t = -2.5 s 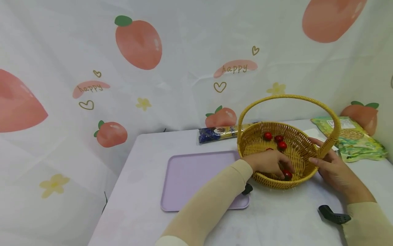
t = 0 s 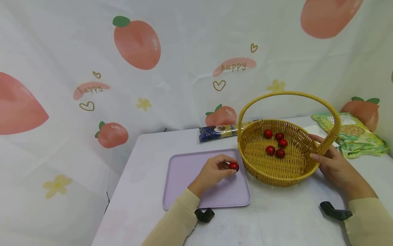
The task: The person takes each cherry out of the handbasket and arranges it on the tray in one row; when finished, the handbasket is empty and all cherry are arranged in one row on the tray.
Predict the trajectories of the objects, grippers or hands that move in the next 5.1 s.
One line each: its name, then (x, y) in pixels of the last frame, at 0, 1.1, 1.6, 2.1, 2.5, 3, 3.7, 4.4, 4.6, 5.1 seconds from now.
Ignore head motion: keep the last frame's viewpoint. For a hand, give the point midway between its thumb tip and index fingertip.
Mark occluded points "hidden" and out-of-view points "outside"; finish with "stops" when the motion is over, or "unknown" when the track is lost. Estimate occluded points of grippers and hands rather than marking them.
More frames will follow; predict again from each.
red cherry: (233, 167) (237, 175) (240, 176) stops
left hand: (235, 169) (240, 177) (241, 178) (243, 179) (242, 176) (234, 159) (250, 137) (268, 120) (273, 123) (279, 142)

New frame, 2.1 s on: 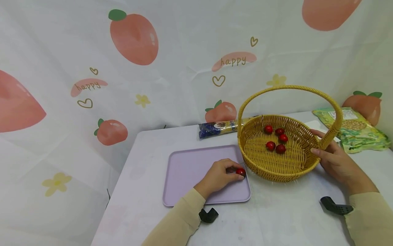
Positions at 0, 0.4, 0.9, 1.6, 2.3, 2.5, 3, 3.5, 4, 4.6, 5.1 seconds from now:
red cherry: (271, 146) (271, 146) (271, 146) (271, 146) (271, 146) (271, 146) (271, 146) (271, 146) (270, 142) (269, 133) (252, 138)
left hand: (243, 175) (242, 171) (234, 155) (250, 133) (269, 115) (273, 119) (280, 137) (273, 146) (271, 143) (273, 134) (255, 138)

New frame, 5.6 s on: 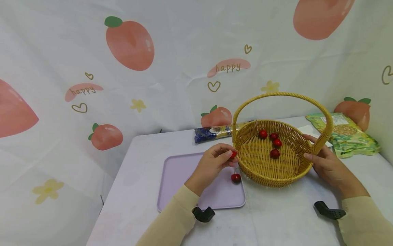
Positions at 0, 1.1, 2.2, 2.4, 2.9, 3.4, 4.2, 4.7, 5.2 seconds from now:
red cherry: (232, 154) (225, 174) (227, 177) stops
left hand: (233, 153) (227, 175) (226, 177) (225, 172) (220, 158) (241, 143) (269, 127) (276, 131) (282, 156)

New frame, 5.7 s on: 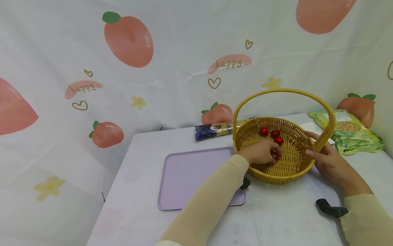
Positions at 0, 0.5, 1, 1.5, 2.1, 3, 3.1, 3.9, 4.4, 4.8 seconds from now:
red cherry: (275, 156) (278, 143) (266, 144) (247, 152) (227, 155) (216, 172) (216, 173) stops
left hand: (278, 160) (282, 147) (272, 145) (251, 152) (229, 157) (218, 173) (218, 175) (217, 171) (215, 152) (234, 137)

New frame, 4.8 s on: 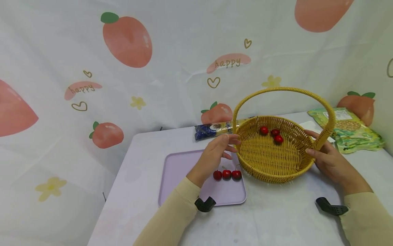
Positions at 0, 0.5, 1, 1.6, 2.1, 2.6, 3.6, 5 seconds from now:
red cherry: (278, 140) (278, 140) (278, 140) (278, 145) (278, 148) (279, 140) (244, 143) (208, 169)
left hand: (234, 137) (260, 122) (275, 117) (286, 137) (281, 152) (283, 144) (247, 144) (210, 170)

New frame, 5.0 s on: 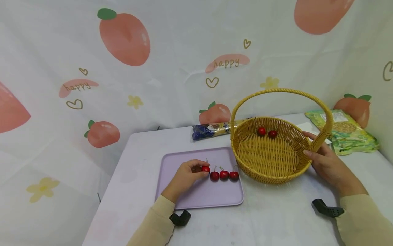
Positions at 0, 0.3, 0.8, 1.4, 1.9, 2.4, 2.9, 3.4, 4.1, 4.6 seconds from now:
left hand: (208, 171) (208, 177) (207, 178) (208, 175) (205, 171) (205, 175) (206, 176) (205, 172) (224, 138) (256, 121)

